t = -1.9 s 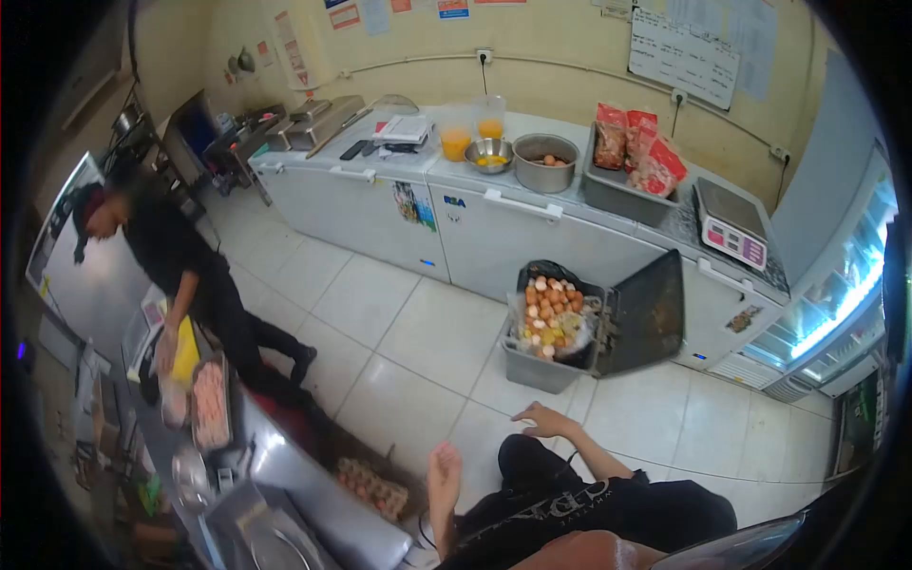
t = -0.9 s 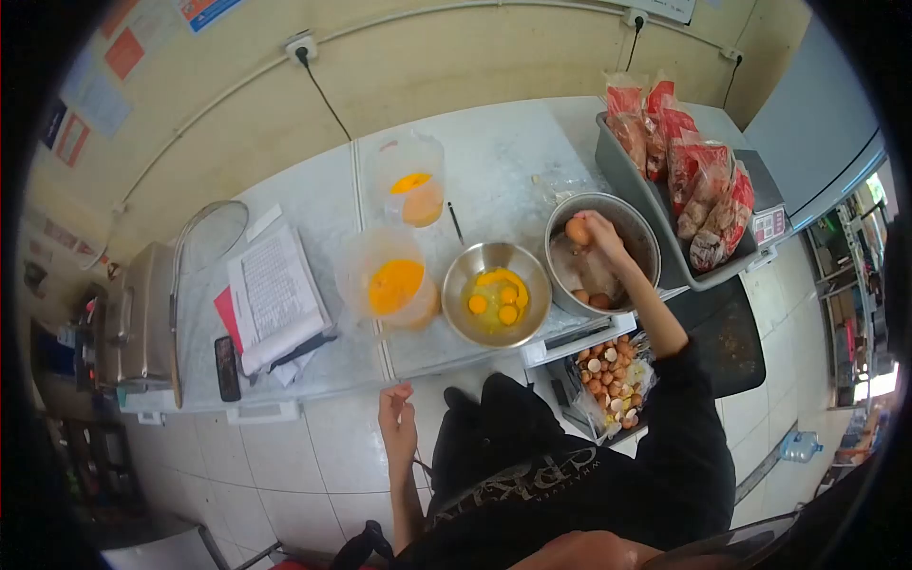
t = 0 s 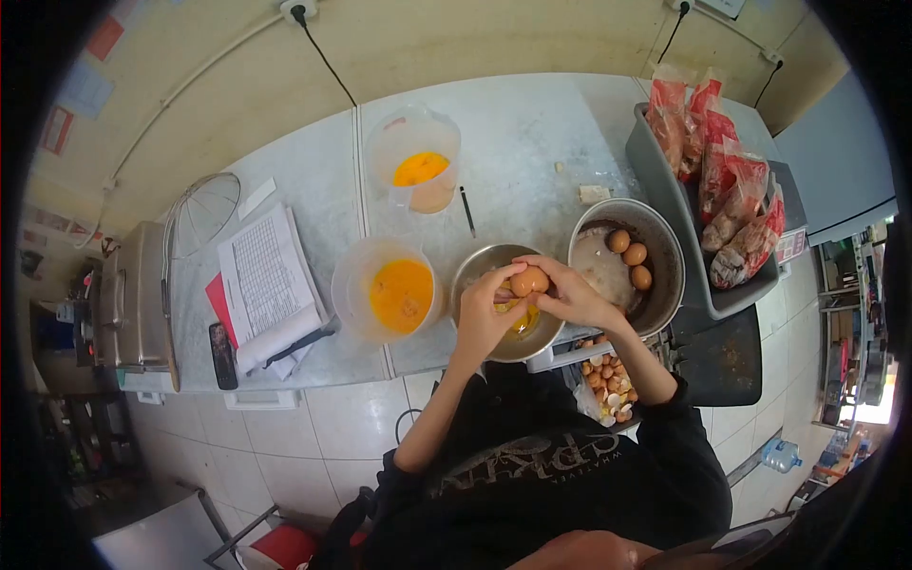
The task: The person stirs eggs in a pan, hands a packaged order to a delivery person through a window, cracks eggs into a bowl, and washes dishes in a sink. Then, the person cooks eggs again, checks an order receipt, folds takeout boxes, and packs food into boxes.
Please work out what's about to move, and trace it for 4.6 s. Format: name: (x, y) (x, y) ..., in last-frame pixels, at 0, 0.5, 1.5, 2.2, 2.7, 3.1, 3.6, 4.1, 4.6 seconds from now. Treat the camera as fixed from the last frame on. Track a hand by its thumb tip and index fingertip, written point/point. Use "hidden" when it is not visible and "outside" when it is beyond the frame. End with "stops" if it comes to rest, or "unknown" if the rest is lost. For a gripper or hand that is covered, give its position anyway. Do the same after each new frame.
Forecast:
brown egg: (529, 281) (515, 293) (660, 366) hidden hidden hidden hidden hidden hidden
brown egg: (618, 241) (618, 241) (618, 241) (619, 237) (614, 250) (561, 258) (524, 289) (533, 300) hidden
left hand: (530, 300)/(525, 267) (517, 310)/(510, 280) (542, 335)/(530, 302) (502, 356)/(482, 330) (416, 369)/(407, 364) (510, 307)/(505, 284) (526, 309)/(517, 282) (506, 328)/(515, 298) (479, 347)/(472, 323)
right hand: (537, 295)/(523, 265) (526, 306)/(512, 270) (661, 381)/(671, 362) (637, 255)/(630, 239) (617, 255)/(614, 243) (559, 271)/(556, 252) (537, 305)/(520, 274) (543, 330)/(538, 290) (617, 316)/(606, 300)

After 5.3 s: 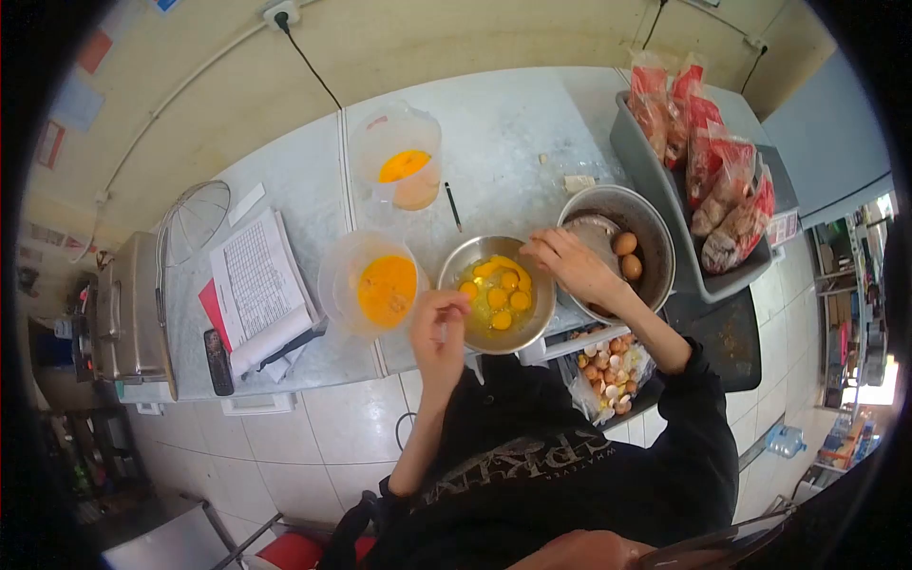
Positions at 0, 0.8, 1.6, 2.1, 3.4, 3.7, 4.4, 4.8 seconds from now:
brown egg: (624, 244) (624, 244) (624, 244) (624, 244) (624, 244) (624, 244) (607, 233) (544, 253)
brown egg: (539, 256) (504, 282) hidden hidden hidden hidden hidden hidden
brown egg: (605, 304) (605, 304) (605, 304) (582, 265) (492, 284) (551, 295) hidden hidden
left hand: (461, 311)/(464, 299) (490, 299)/(495, 270) (494, 303)/(487, 264) (448, 329)/(447, 303) (494, 299)/(487, 271) (506, 323)/(517, 288) (459, 336)/(454, 317) (494, 296)/(498, 272)
right hand: (542, 267)/(531, 246) (527, 289)/(498, 258) (646, 312)/(638, 296) (588, 279)/(575, 270) (514, 286)/(493, 264) (556, 323)/(555, 279) (611, 247)/(601, 233) (546, 266)/(538, 240)

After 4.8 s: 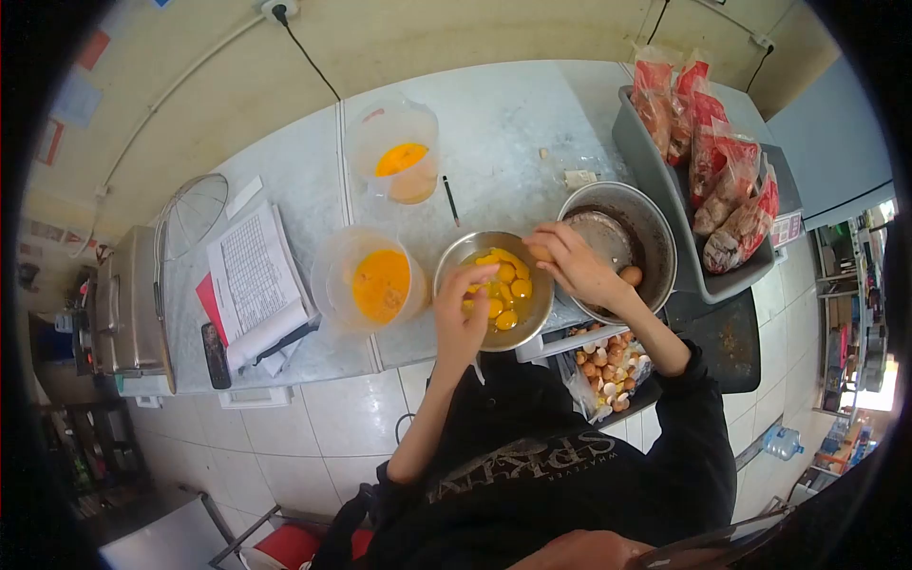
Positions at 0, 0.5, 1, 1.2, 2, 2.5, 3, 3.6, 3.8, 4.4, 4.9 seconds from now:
grey lidded trash bin: (610, 372) (610, 372) (610, 372) (610, 372) (610, 372) (610, 372) (610, 372) (610, 372) (614, 361) (599, 357) (590, 338)
brown egg: (542, 251) (497, 277) (669, 336) hidden hidden hidden hidden hidden hidden hidden hidden
brown egg: (630, 275) (630, 275) (630, 275) (636, 272) (547, 253) (513, 273) (623, 319) hidden hidden hidden hidden
left hand: (489, 294)/(493, 270) (500, 299)/(497, 268) (485, 316)/(479, 277) (486, 303)/(476, 272) (482, 288)/(480, 264) (511, 291)/(506, 262) (507, 328)/(517, 299) (594, 365)/(593, 349) (620, 376)/(620, 362) (606, 371)/(595, 364) (591, 358)/(578, 357)
right hand: (543, 264)/(535, 238) (521, 299)/(499, 258) (657, 365)/(660, 307) (644, 294)/(644, 276) (548, 271)/(540, 250) (529, 284)/(511, 255) (602, 341)/(630, 304) (745, 352)/(755, 343) (758, 320)/(761, 322) (654, 420)/(654, 418) (647, 412)/(633, 406)

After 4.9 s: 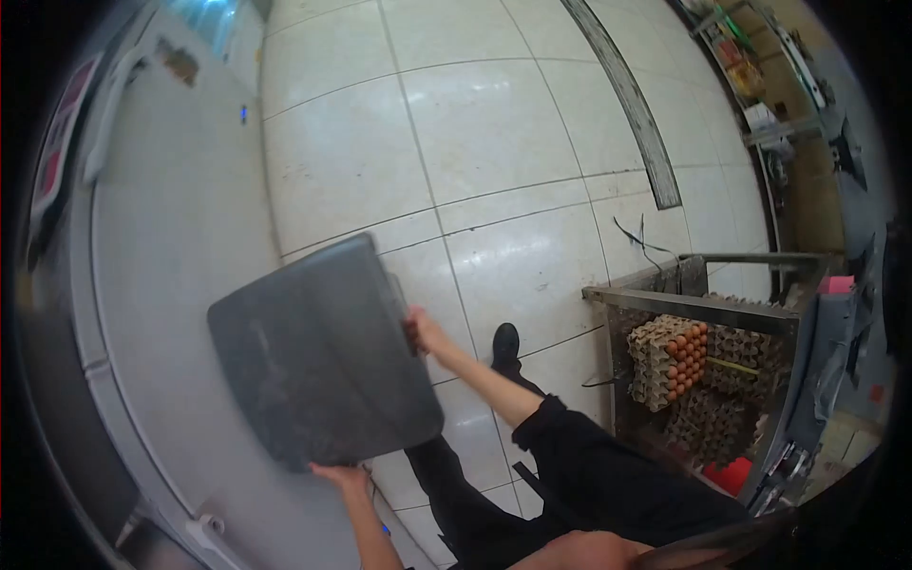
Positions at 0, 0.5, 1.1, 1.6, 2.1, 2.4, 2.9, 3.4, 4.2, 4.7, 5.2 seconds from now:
grey lidded trash bin: (325, 356) (375, 311) (598, 217) stops
left hand: (308, 463)/(323, 445) (355, 380)/(370, 375) (592, 316)/(550, 303) outside outside unknown
right hand: (414, 306)/(406, 326) (545, 303)/(527, 313) (680, 377)/(664, 378) outside outside outside unknown

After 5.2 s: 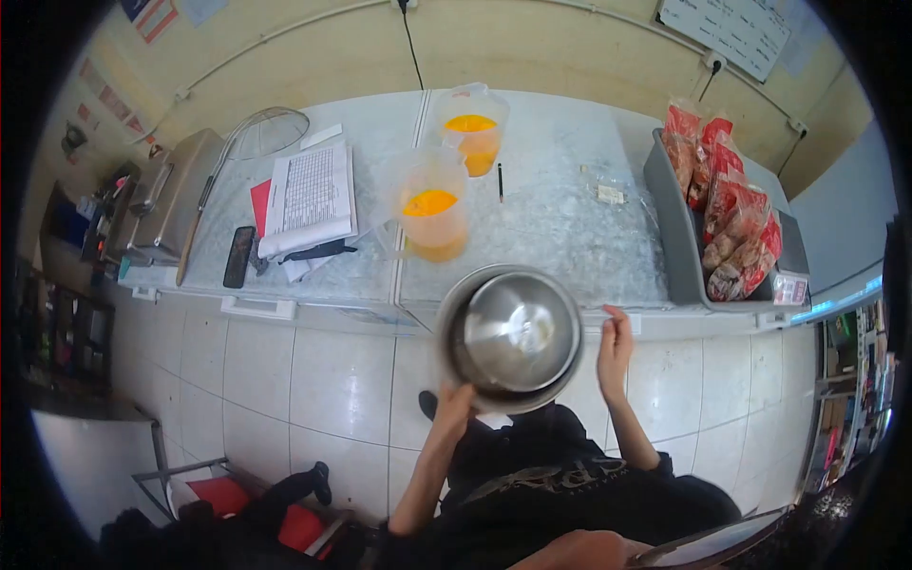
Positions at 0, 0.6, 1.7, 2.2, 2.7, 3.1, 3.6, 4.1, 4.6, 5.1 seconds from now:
small steel mixing bowl: (520, 331) (430, 386) (462, 360) (432, 369) (243, 396) (163, 390) (109, 365) (86, 307) (71, 277) (87, 235)
large grey metal pot: (506, 339) (422, 394) (457, 367) (432, 377) (251, 403) (169, 397) (110, 368) (87, 311) (71, 280) (87, 235)
left hand: (475, 387)/(473, 369) (393, 429)/(389, 412) (434, 406)/(427, 389) (414, 413)/(396, 394) (252, 431)/(247, 427) (171, 407)/(175, 407) (113, 377)/(114, 385) (86, 322)/(85, 325) (70, 291)/(70, 293) (83, 244)/(83, 242)
right hand: (606, 321)/(606, 309) (586, 282)/(610, 265) (563, 241)/(554, 245) (413, 382)/(412, 382) (246, 400)/(246, 397) (149, 375)/(149, 376) (106, 344)/(111, 340) (90, 296)/(92, 296) (74, 270)/(75, 269) (101, 214)/(104, 211)

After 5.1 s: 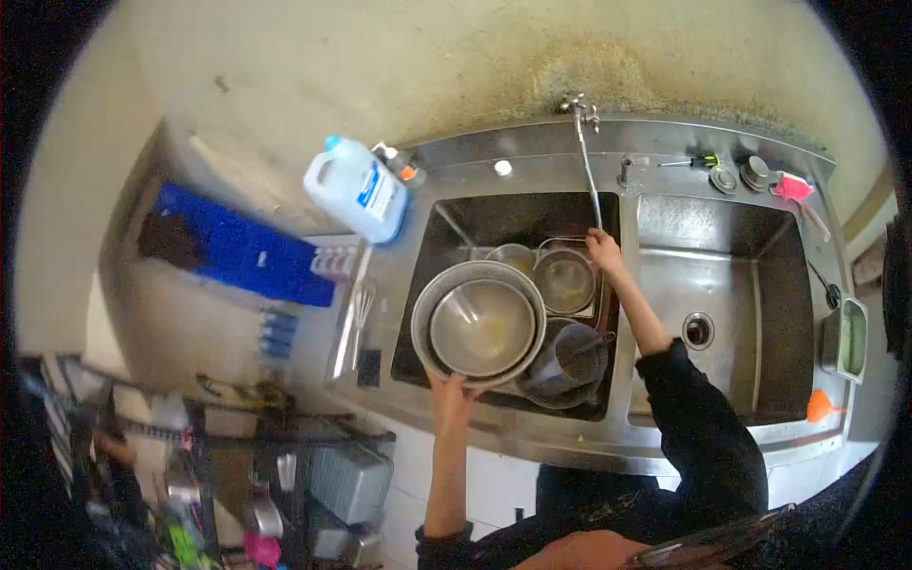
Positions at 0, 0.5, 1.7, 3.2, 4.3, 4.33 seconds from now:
small steel mixing bowl: (482, 328) (484, 304) stops
large grey metal pot: (477, 325) (480, 303) stops
left hand: (463, 376)/(436, 356) (478, 308)/(452, 291) (591, 231)/(595, 239) (564, 243)/(573, 248) (610, 342)/(609, 326) (605, 359)/(600, 339)
right hand: (590, 237)/(594, 230) (574, 226)/(574, 224) (596, 257)/(584, 254) (580, 233)/(565, 235) (700, 341)/(698, 317) (702, 366)/(702, 343)

